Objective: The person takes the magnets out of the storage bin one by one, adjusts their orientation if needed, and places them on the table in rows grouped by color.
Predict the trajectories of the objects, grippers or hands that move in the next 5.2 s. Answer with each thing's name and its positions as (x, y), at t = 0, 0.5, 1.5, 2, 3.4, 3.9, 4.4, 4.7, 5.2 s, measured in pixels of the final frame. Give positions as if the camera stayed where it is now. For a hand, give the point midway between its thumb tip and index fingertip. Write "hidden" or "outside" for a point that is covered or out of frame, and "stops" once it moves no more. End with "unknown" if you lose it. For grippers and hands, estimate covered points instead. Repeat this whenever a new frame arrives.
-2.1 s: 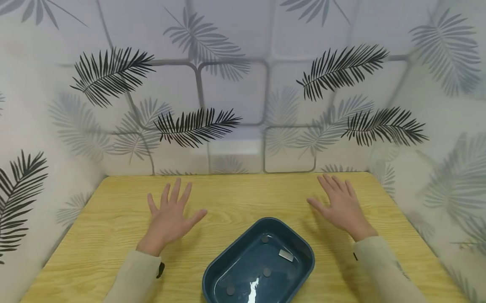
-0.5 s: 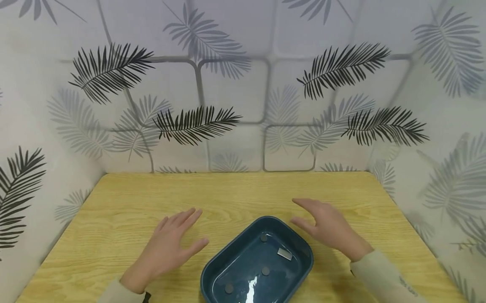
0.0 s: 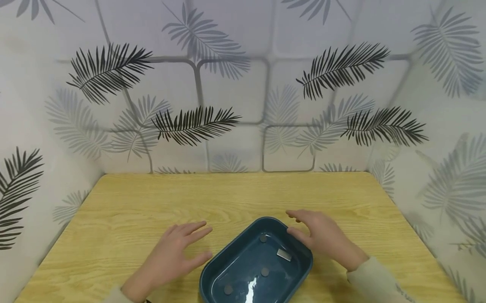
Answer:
dark blue plastic storage bin: (256, 265) (255, 265) (257, 259) (258, 256) (259, 255) (260, 254) (266, 249) (271, 242) (275, 235)
small round black magnet: (265, 272) (265, 272) (266, 264) (266, 259) (266, 259) (267, 258) (272, 251) (276, 246) (279, 241)
small round black magnet: (228, 290) (228, 290) (229, 273) (229, 265) (229, 265) (230, 264) (236, 252) (241, 244) (245, 236)
left hand: (216, 233) (221, 243) (224, 234) (225, 223) (219, 249) (220, 248) (225, 233) (230, 225) (234, 215)
right hand: (285, 215) (283, 223) (288, 221) (290, 219) (289, 216) (290, 215) (298, 213) (303, 210) (307, 209)

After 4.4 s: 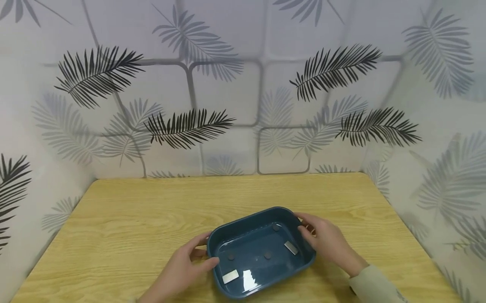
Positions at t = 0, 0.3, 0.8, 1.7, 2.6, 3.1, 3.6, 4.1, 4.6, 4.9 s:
dark blue plastic storage bin: (261, 252) (266, 245) (271, 238) (272, 237) (281, 229) (285, 226) (289, 222) stops
small round black magnet: (267, 254) (272, 250) (275, 244) (276, 243) (284, 235) (288, 233) (293, 230) stops
small round black magnet: (231, 257) (236, 248) (240, 239) (242, 238) (250, 228) (255, 226) (260, 222) (259, 222) hidden hidden
left hand: (220, 237) (225, 229) (229, 219) (231, 225) (239, 215) (244, 211) (249, 208) (252, 204) (266, 198) (275, 198)
right hand: (293, 215) (298, 212) (303, 211) (304, 209) (313, 206) (316, 204) (321, 203) stops

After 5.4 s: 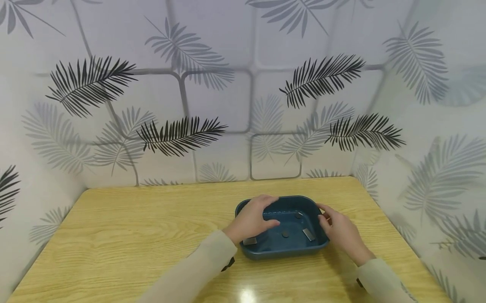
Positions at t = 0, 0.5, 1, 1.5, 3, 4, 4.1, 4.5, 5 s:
small round black magnet: (286, 235) (286, 235) hidden hidden (286, 234) (289, 215) (286, 211) (280, 205) (261, 198)
left hand: (277, 206) (287, 214) (287, 220) (288, 227) (287, 229) (288, 211) (285, 208) (280, 201) (263, 196)

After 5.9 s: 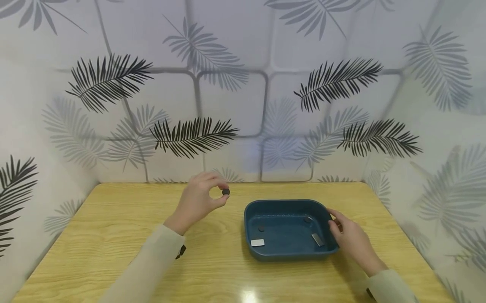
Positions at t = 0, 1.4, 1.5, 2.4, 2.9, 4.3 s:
small round black magnet: (226, 192) (186, 211) (185, 213) (184, 221) hidden hidden
left hand: (230, 189) (194, 207) (193, 208) (192, 216) (198, 207) (240, 201)

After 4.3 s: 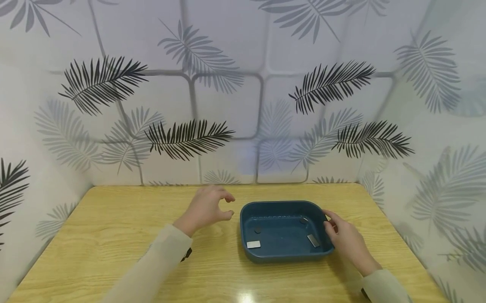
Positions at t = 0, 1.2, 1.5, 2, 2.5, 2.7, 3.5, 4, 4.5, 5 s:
small round black magnet: (257, 231) hidden hidden hidden hidden hidden hidden hidden hidden (280, 234)
left hand: (236, 203) (262, 223) (262, 223) (264, 225) (270, 228) (275, 230) (273, 224) (272, 226) (275, 228) (279, 229)

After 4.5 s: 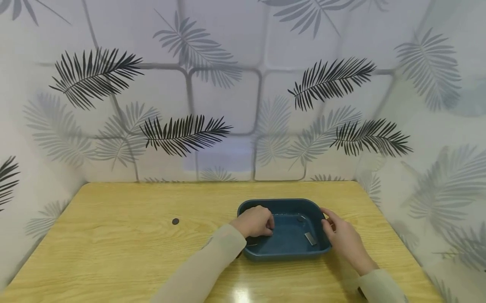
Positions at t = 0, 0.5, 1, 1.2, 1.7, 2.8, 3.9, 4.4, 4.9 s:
small round black magnet: hidden (276, 231) (281, 225) (282, 222) (281, 218) (253, 214) (206, 211) (203, 216) (202, 220)
left hand: (272, 226) (276, 226) (280, 221) (282, 219) (281, 215) (253, 211) (210, 208) (209, 212) (208, 215)

